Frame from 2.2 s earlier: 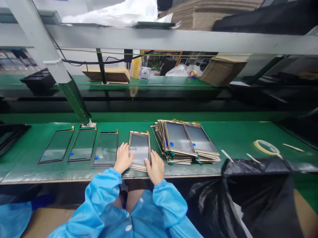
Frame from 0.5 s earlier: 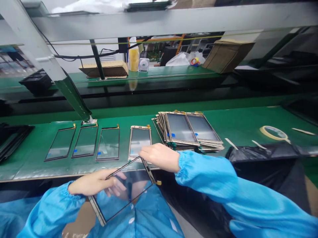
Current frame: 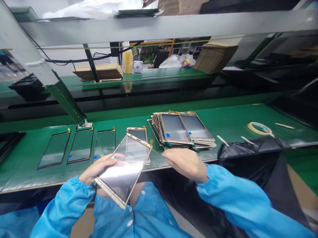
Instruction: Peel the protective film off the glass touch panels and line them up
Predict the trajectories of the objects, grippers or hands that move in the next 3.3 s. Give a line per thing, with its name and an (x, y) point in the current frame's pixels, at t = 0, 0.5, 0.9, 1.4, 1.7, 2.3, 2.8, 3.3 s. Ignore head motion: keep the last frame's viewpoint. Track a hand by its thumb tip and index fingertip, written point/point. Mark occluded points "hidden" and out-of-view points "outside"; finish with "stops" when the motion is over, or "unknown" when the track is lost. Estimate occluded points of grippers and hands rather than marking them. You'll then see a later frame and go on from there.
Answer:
glass touch panel: (124, 171) (126, 177) (125, 193) (140, 171) (133, 163) (120, 149) (116, 146) (125, 160)
thin beige backing strip: hidden hidden (151, 171) (165, 160) (316, 201) hidden hidden hidden
thin beige backing strip: hidden hidden hidden hidden hidden (132, 176) (129, 162) (181, 100)
left hand: (119, 160)/(123, 156) (123, 168)/(128, 165) (128, 182)/(130, 180) unknown
right hand: (170, 158)/(163, 157) (229, 181)/(229, 188) (147, 161)/(148, 163) (171, 155)/(167, 153) outside/(285, 187) (148, 168)/(143, 167) (138, 163)/(137, 168) (193, 116)/(188, 116)

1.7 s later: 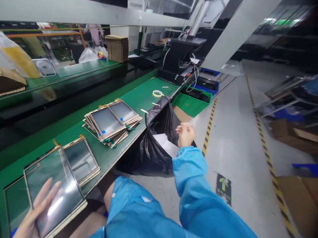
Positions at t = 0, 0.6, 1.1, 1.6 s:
glass touch panel: (65, 206) (38, 203) (30, 204) (54, 211)
thin beige backing strip: hidden (72, 222) (62, 206) (65, 109)
right hand: (180, 124)/(171, 128) (92, 190)/(87, 192) (80, 193)/(82, 199) (86, 121)/(81, 123)

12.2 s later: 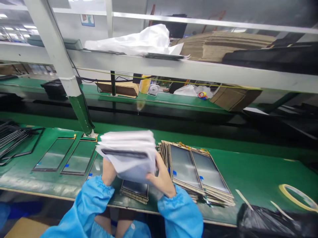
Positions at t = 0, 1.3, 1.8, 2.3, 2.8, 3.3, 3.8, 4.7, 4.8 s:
bunch of white protective sleeves: (127, 152) (143, 165) (142, 160) (143, 157) (143, 156) (144, 153) (148, 157) (156, 141) (152, 143)
stack of black plastic frames: (127, 157) (142, 175) (141, 170) (142, 167) (142, 165) (142, 166) (147, 170) (138, 172) (140, 176)
right hand: (149, 174)/(151, 148) (158, 177)/(164, 148) (169, 174)/(155, 148) (171, 173)/(155, 147) (165, 173)/(151, 152) (164, 166)/(160, 143) (162, 144)/(161, 140) (175, 125)/(171, 119) (179, 123)/(174, 117)

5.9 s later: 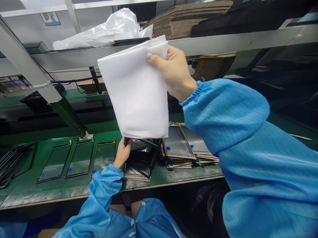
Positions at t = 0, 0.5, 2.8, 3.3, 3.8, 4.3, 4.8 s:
bunch of white protective sleeves: (138, 91) (162, 84) hidden hidden (254, 200) stops
stack of black plastic frames: (143, 153) (155, 162) (136, 156) (136, 147) (155, 161) (119, 163) (135, 163)
left hand: (132, 139)/(131, 143) (142, 143)/(142, 143) (135, 143)/(133, 141) (136, 140)/(131, 141) (146, 148)/(152, 143) (150, 160)/(149, 162) (147, 152)/(146, 153)
right hand: (145, 56)/(149, 53) (171, 59)/(169, 55) unknown

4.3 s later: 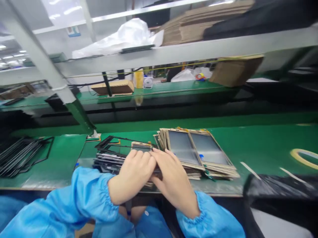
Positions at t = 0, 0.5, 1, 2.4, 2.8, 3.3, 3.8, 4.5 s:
stack of black plastic frames: (119, 162) (136, 165) (133, 168) (134, 143) (136, 144) (135, 147) (140, 150) (140, 152)
left hand: (149, 163)/(149, 165) (148, 156)/(148, 156) (150, 155)/(150, 150) (122, 153)/(111, 136) (127, 150)/(124, 134) (126, 151)/(127, 142) (135, 160)/(121, 134) (134, 161)/(117, 137)
right hand: (156, 170)/(149, 154) (156, 164)/(157, 155) (147, 160)/(137, 146) (143, 143)/(145, 143) (142, 147)/(143, 145) (142, 150)/(142, 146) (145, 154)/(153, 140) (144, 157)/(149, 146)

